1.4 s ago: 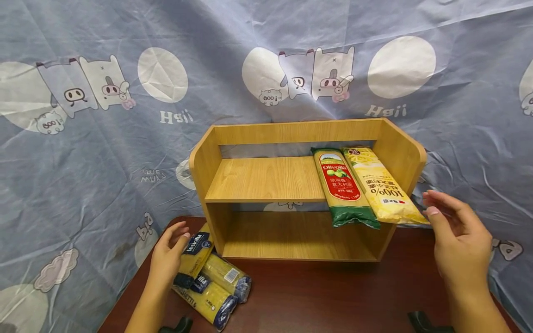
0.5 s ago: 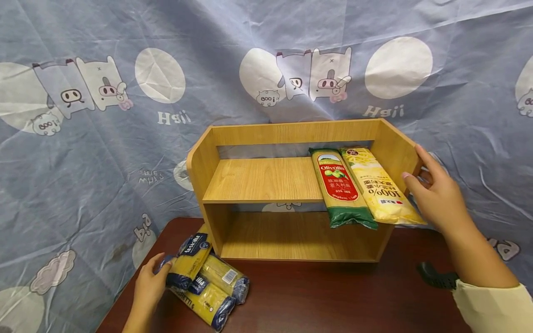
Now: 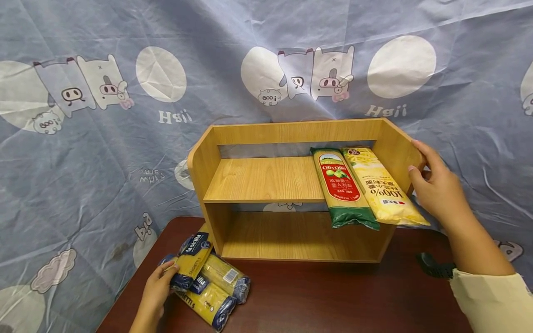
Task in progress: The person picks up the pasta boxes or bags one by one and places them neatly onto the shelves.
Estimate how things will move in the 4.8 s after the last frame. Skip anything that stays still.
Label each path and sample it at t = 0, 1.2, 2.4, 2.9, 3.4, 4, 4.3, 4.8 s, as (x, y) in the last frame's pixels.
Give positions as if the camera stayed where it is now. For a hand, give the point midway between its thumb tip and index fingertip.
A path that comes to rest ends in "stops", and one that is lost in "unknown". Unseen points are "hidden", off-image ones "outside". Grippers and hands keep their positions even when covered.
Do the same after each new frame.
flat yellow and navy La Sicilia spaghetti bag: (193, 256) (199, 260) (199, 263) (199, 264) (196, 258) (193, 253) (191, 249) (188, 247)
left hand: (181, 262) (199, 278) (197, 279) (198, 279) (194, 277) (192, 273) (191, 273) (188, 272)

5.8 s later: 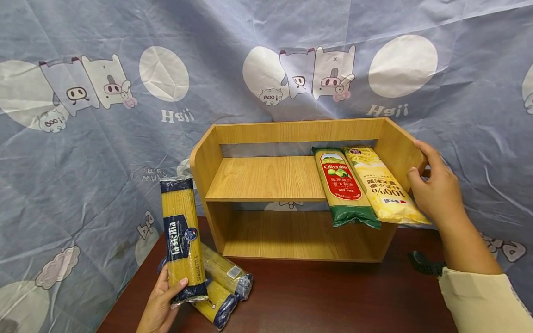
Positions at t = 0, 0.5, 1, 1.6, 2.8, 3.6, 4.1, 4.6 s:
flat yellow and navy La Sicilia spaghetti bag: (182, 240) (180, 239) (191, 239) (209, 236) hidden (228, 204) (230, 201) (233, 200)
left hand: (188, 268) (185, 270) (193, 275) (205, 269) unknown

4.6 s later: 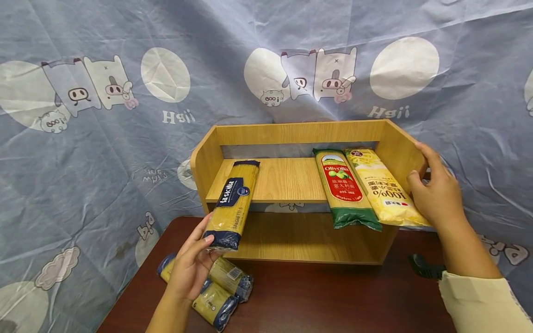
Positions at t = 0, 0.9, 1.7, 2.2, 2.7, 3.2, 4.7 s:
flat yellow and navy La Sicilia spaghetti bag: (234, 201) (254, 197) (273, 193) (288, 190) (303, 189) (311, 187) (310, 188)
left hand: (217, 224) (242, 218) (264, 212) (281, 207) (297, 206) (308, 206) (252, 229)

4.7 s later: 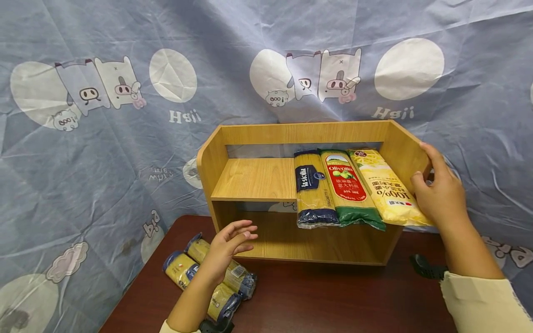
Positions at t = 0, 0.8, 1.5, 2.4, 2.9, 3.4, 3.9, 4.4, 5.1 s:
left hand: (257, 228) (226, 254) (203, 275) (188, 287) (190, 285) (194, 277) (196, 283) (199, 280) (200, 284)

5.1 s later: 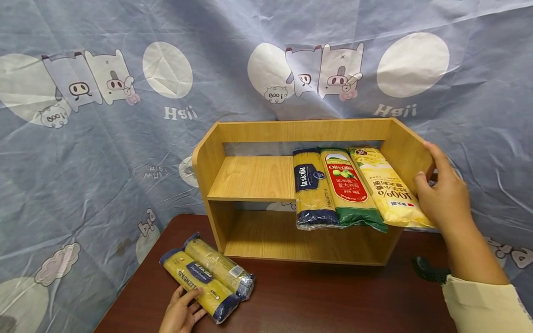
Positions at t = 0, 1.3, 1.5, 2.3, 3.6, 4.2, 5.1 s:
rounded yellow and blue La Sicilia spaghetti bag: (199, 282) (187, 277) (187, 276) (190, 269) (208, 255) (226, 250) (230, 244)
left hand: (197, 285) (194, 280) (196, 279) (200, 279) (218, 272) (233, 265) (234, 252)

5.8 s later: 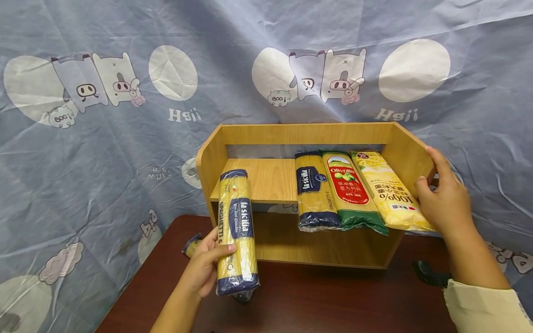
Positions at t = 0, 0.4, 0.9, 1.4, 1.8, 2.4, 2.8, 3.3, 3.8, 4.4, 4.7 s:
rounded yellow and blue La Sicilia spaghetti bag: (236, 228) (240, 213) (239, 201) (239, 200) (240, 200) (242, 201) (248, 199) (257, 196) (268, 194) (278, 192) (281, 191)
left hand: (241, 234) (244, 219) (239, 206) (229, 209) (229, 218) (233, 221) (240, 218) (250, 214) (261, 210) (271, 206) (274, 202)

